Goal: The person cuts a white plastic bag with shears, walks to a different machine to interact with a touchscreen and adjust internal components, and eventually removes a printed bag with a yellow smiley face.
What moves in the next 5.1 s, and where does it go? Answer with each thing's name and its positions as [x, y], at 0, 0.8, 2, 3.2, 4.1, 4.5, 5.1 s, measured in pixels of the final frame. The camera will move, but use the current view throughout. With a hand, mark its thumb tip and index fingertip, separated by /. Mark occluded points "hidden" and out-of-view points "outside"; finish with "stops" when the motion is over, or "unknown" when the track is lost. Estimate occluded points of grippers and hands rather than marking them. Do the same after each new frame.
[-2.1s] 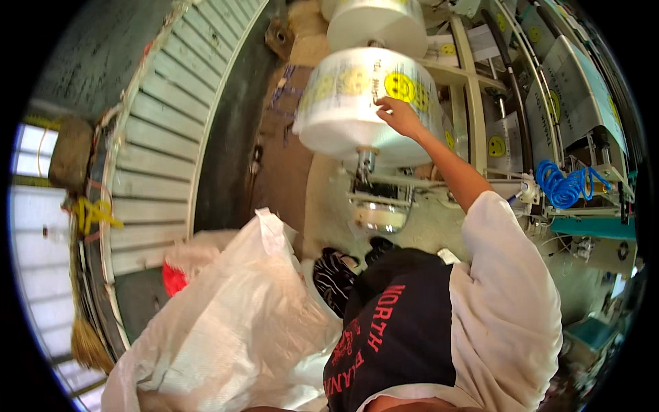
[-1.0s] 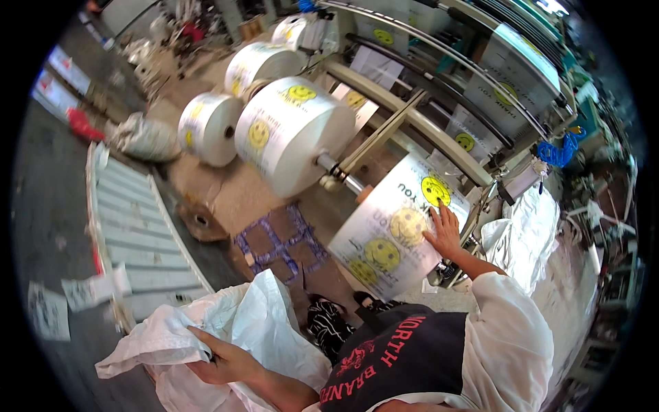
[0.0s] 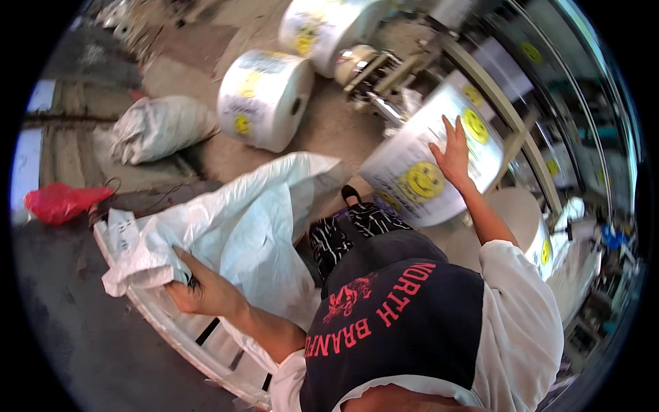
white woven sack: [232, 232] [110, 83] outside hidden hidden hidden hidden
white woven sack with red print: [263, 273] [110, 108] outside hidden hidden hidden hidden
left hand: [173, 248]/[162, 252] [67, 94]/[64, 101] outside unknown
right hand: [433, 147]/[447, 119] [393, 164]/[416, 143] outside unknown

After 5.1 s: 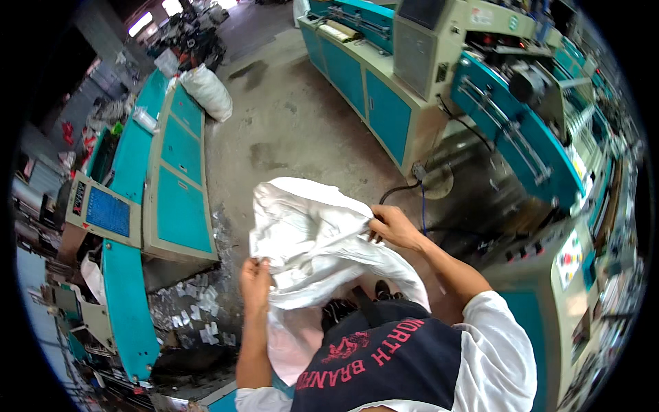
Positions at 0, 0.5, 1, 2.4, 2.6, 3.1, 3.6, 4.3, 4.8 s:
white woven sack: [314, 237] [297, 128] [275, 81] [266, 24] [268, 21] [284, 11] [305, 12] [314, 10] [315, 7]
white woven sack with red print: [293, 340] [254, 215] [235, 118] [242, 39] [245, 35] [264, 14] [284, 15] [304, 6] [303, 7]
left hand: [266, 261]/[267, 261] [236, 155]/[236, 155] [235, 86]/[236, 89] [247, 31]/[248, 34] [255, 25]/[255, 28] [279, 14]/[281, 14] [295, 14]/[296, 15] [310, 9]/[312, 13] [313, 9]/[314, 12]
right hand: [370, 222]/[365, 224] [360, 70]/[354, 73] [313, 54]/[314, 56] [283, 14]/[284, 16] [280, 14]/[282, 14] [283, 12]/[286, 10] [293, 11]/[296, 10] [316, 8]/[316, 11] [313, 6]/[315, 7]

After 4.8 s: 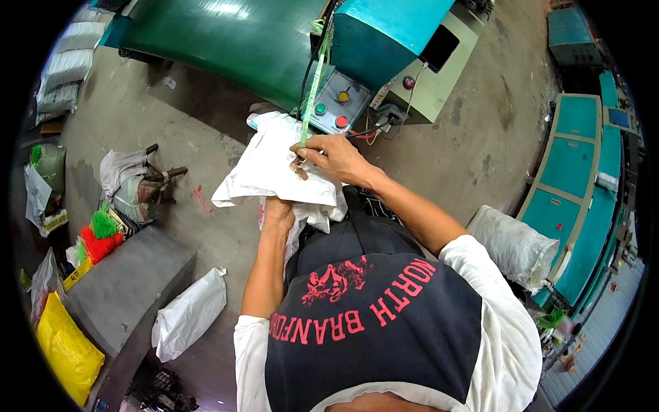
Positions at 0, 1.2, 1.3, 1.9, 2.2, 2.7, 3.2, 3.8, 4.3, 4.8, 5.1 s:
white woven sack: [278, 170] [267, 137] [279, 129] [294, 126] [296, 132] [298, 131] [295, 126] [294, 130] [296, 127] [295, 136] [295, 139]
white woven sack with red print: [288, 232] [291, 258] [291, 254] [255, 191] [252, 184] [267, 188] [272, 192] [296, 205] [290, 200] [286, 206] [287, 211]
green plastic strap with red string: [311, 108] [320, 111] [325, 107] [329, 92] [324, 96] [321, 98] [320, 94] [321, 93] [322, 93] [327, 109] [329, 101]
left hand: [290, 172]/[295, 163] [307, 179]/[304, 185] [296, 154]/[301, 150] [321, 123]/[312, 114] [309, 119]/[303, 118] [312, 116]/[307, 111] [311, 120]/[305, 117] [314, 123]/[315, 129] [321, 127]/[316, 123] [316, 140]/[311, 130] [280, 156]/[270, 148]
right hand: [302, 154]/[297, 150] [319, 150]/[307, 135] [317, 158]/[306, 149] [328, 88]/[317, 90] [327, 95]/[322, 98] [307, 120]/[307, 118] [335, 116]/[338, 102] [326, 126]/[329, 118] [332, 118]/[340, 110] [337, 157]/[341, 151] [345, 148]/[347, 142]

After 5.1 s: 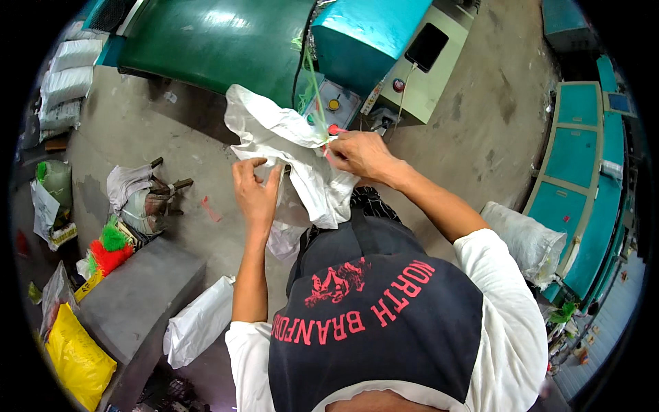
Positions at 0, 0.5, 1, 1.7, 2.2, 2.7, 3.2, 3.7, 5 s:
white woven sack: [291, 149] [270, 150] stops
white woven sack with red print: [283, 221] [243, 223] [233, 248] [251, 269] [262, 262] [282, 257] [286, 250] [293, 258] [352, 236]
green plastic strap with red string: [319, 111] [299, 108] stops
green plastic strap: hidden hidden hidden hidden hidden hidden [334, 73] [342, 81] [327, 111]
left hand: [274, 168]/[264, 161] [206, 213]/[213, 212] [238, 291]/[229, 293] [231, 226]/[222, 222] [224, 223]/[227, 223] [283, 255]/[280, 238] [279, 253]/[287, 246] [275, 264]/[288, 247] [332, 175]/[339, 166]
right hand: [337, 157]/[339, 151] [261, 216]/[256, 183] [267, 234]/[253, 237] [280, 267]/[276, 264] [282, 296]/[276, 293] [292, 89]/[300, 86] [329, 94]/[328, 81] [348, 112]/[354, 111] [358, 158]/[357, 160]

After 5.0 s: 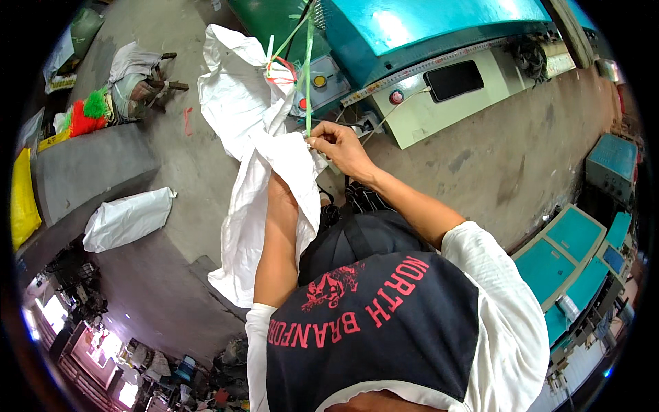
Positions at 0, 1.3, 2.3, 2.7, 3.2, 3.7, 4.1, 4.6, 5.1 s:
white woven sack with red print: [266, 211] [257, 203] [262, 194] [269, 192] [268, 191] [264, 192] [262, 192] [269, 185] [274, 182]
green plastic strap: [309, 82] [308, 66] [311, 63] [311, 66] [311, 63] [310, 65] [308, 69] stops
left hand: [281, 145]/[295, 141] [285, 128]/[294, 123] [303, 97]/[306, 89] [305, 115]/[305, 107] [312, 111]/[308, 103] [307, 100]/[302, 98] [307, 101]/[303, 95] [306, 100]/[300, 95] [307, 103]/[303, 104]
right hand: [311, 141]/[311, 144] [309, 152]/[313, 113] [316, 129]/[311, 120] [322, 106]/[317, 100] [317, 88]/[316, 81] [322, 84]/[322, 87] [307, 96]/[303, 103] [310, 100]/[309, 106] [315, 115]/[323, 101]

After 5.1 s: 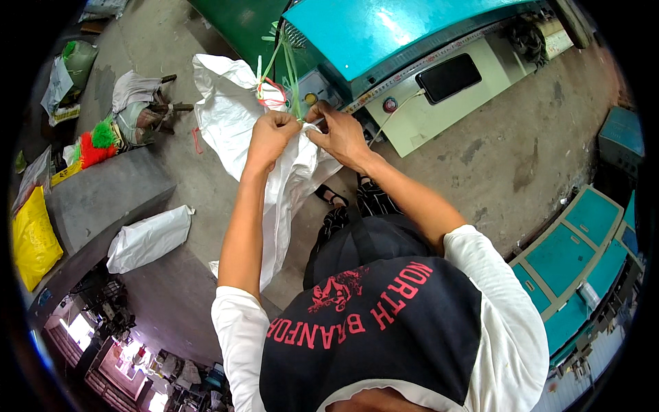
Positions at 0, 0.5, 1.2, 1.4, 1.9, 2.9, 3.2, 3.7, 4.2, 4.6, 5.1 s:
green plastic strap: [293, 84] [296, 87] [303, 83] [304, 93] [291, 87] hidden hidden hidden hidden hidden hidden
left hand: [300, 123]/[298, 122] [300, 122]/[303, 119] [304, 122]/[302, 112] [296, 123]/[298, 115] [294, 133]/[291, 128] [420, 163]/[418, 159] [507, 87]/[503, 89] [553, 60]/[547, 59] [582, 43]/[579, 42] unknown
right hand: [310, 133]/[317, 118] [306, 134]/[317, 131] [312, 118]/[321, 126] [311, 140]/[319, 140] [310, 151]/[315, 140] [535, 173]/[534, 167] [556, 178]/[554, 177] [588, 133]/[586, 133] [601, 117]/[598, 117] [607, 98]/[606, 99] unknown

